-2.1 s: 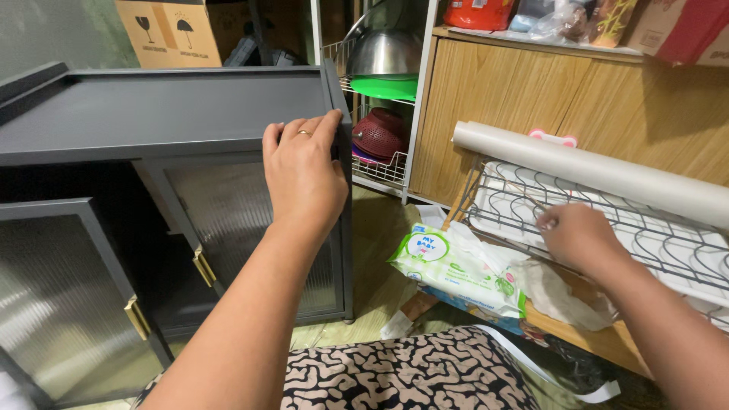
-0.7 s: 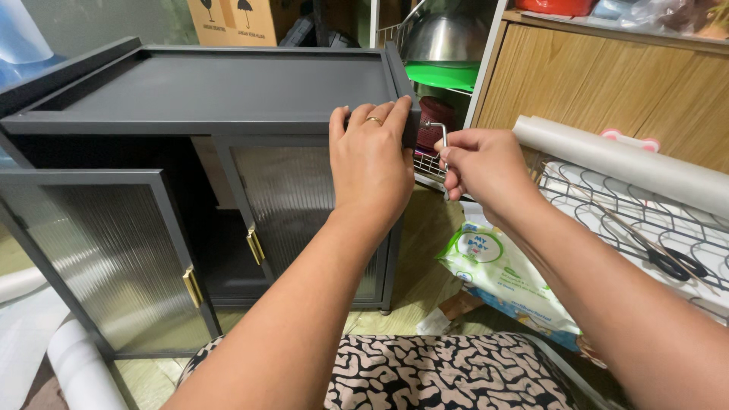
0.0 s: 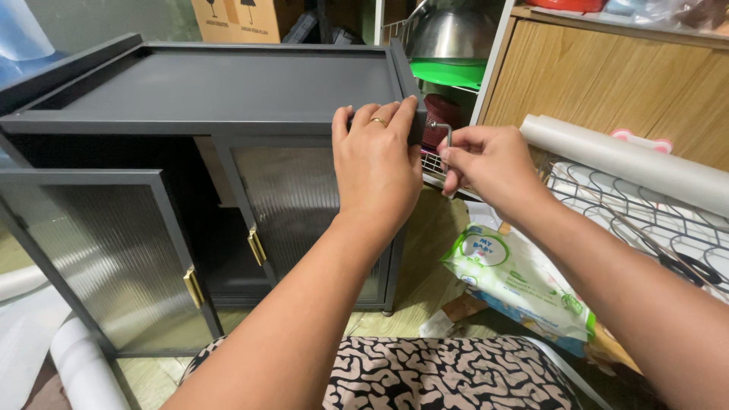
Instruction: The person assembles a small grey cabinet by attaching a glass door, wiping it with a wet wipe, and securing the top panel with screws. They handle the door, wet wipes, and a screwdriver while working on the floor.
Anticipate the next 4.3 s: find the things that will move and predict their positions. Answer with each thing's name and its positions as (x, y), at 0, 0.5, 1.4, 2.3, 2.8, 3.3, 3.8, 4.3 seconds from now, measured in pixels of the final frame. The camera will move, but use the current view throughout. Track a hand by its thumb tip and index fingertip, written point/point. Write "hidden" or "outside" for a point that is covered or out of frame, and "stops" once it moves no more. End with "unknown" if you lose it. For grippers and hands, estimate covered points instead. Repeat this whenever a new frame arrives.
silver L-shaped hex key: (449, 150) (451, 128) (455, 105) (441, 128) (450, 157) (463, 129) (455, 115) (447, 111)
left hand: (411, 148)/(412, 97) (409, 149)/(412, 97) (412, 153)/(413, 99) (409, 155)/(411, 99) (411, 151)/(412, 96) (449, 119)/(443, 113) (445, 120)/(442, 121) (442, 123)/(441, 115)
right hand: (447, 152)/(442, 155) (451, 137)/(441, 134) (459, 113)/(462, 91) (454, 119)/(438, 119) (452, 140)/(439, 150) (459, 116)/(460, 121) (469, 103)/(460, 107) (438, 88)/(442, 95)

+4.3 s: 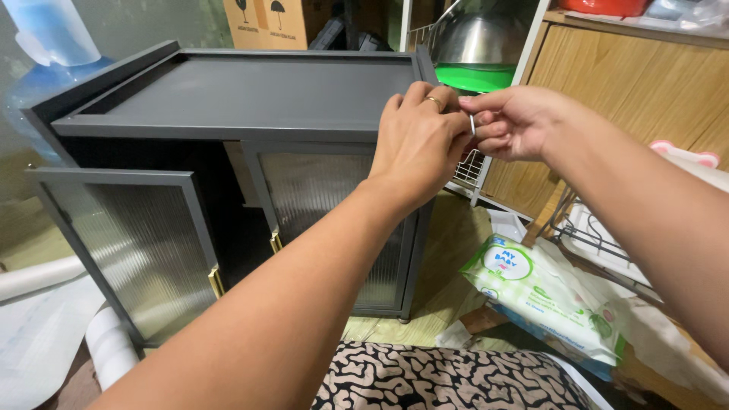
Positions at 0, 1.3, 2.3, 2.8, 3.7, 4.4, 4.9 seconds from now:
silver L-shaped hex key: (472, 124) (487, 162) (478, 163) (474, 163) (481, 139) (477, 153) (475, 160)
right hand: (463, 100)/(467, 108) (480, 164)/(494, 175) (462, 126)/(459, 137) (469, 169)/(458, 192) (483, 150)/(488, 140) (458, 135)/(464, 143) (471, 168)/(455, 183)

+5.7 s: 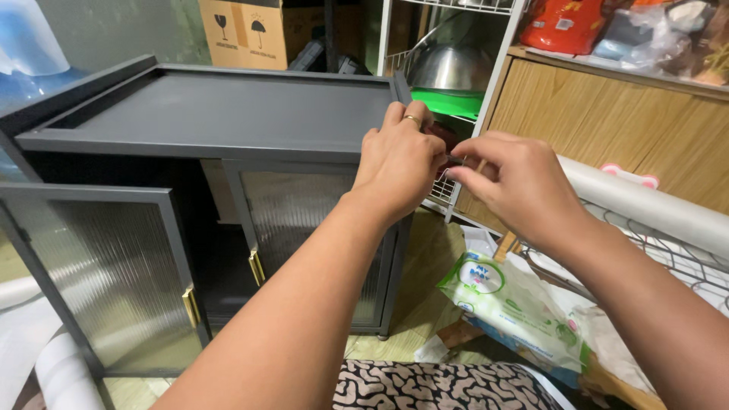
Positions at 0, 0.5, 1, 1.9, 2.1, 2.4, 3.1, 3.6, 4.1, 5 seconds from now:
silver L-shaped hex key: (454, 162) (448, 145) hidden hidden (460, 166) (458, 168) (454, 173) (452, 176) hidden hidden
right hand: (451, 175)/(459, 155) (441, 127)/(451, 146) (440, 155)/(434, 154) (451, 157)/(459, 174) (451, 183)/(458, 182) (456, 153)/(455, 156) (434, 171)/(442, 177) (446, 187)/(440, 203) (452, 152)/(473, 163) (453, 148)/(458, 151)

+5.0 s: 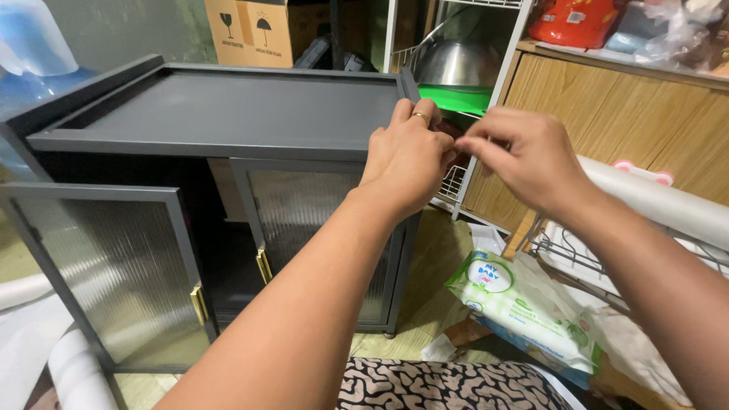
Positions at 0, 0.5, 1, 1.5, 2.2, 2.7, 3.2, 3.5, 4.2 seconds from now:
right hand: (463, 143)/(467, 146) (433, 161)/(450, 168) (449, 171)/(434, 182) (453, 166)/(470, 182) (461, 170)/(462, 156) (438, 145)/(452, 154) (447, 173)/(434, 165) (454, 178)/(438, 186) (476, 158)/(468, 145)

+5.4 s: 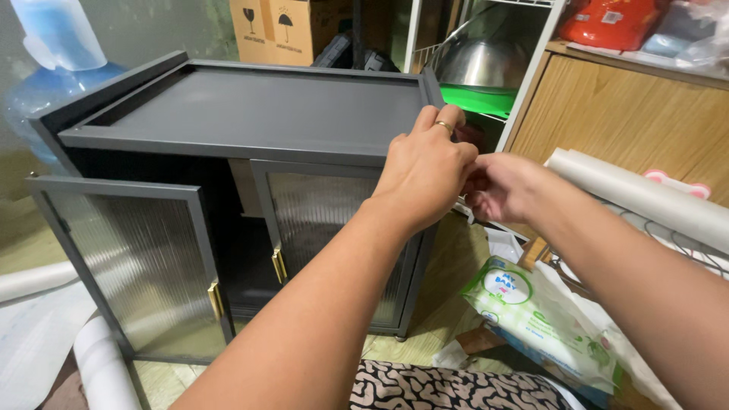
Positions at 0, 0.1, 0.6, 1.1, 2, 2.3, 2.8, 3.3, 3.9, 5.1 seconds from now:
left hand: (464, 169)/(463, 170) (467, 166)/(465, 167) (468, 168)/(469, 169) (464, 168)/(466, 170) (472, 163)/(471, 161) (463, 173)/(468, 169) (464, 171)/(461, 172) (477, 159)/(473, 155) (456, 183)/(459, 124) (457, 184)/(457, 125)
right hand: (463, 168)/(471, 175) (469, 168)/(461, 174) (468, 192)/(464, 218) (491, 169)/(480, 187) (479, 132)/(485, 156) (468, 157)/(475, 168) (459, 208)/(453, 203) (477, 176)/(466, 176) (484, 163)/(474, 169) (476, 162)/(477, 173)

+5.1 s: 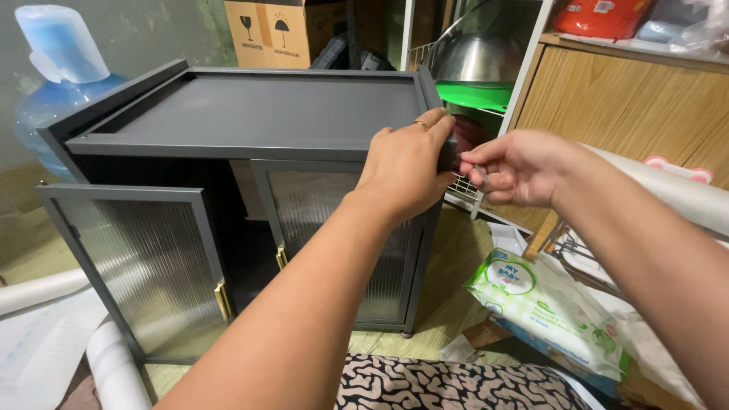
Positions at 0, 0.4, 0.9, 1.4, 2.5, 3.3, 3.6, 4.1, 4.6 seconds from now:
silver L-shaped hex key: (480, 173) (474, 177) (477, 174) (479, 122) hidden (467, 163) (470, 163) (474, 134) (472, 164)
left hand: (452, 177)/(449, 119) (456, 164)/(462, 155) (454, 159)/(460, 155) (457, 157)/(458, 140) (457, 159)/(459, 150) stops
right hand: (470, 155)/(472, 166) (470, 162)/(473, 176) (475, 184)/(476, 162) (472, 130)/(477, 153) (463, 163)/(454, 146) (465, 177)/(471, 192) (475, 195)/(477, 167) (473, 119)/(479, 145) (456, 172)/(456, 185)

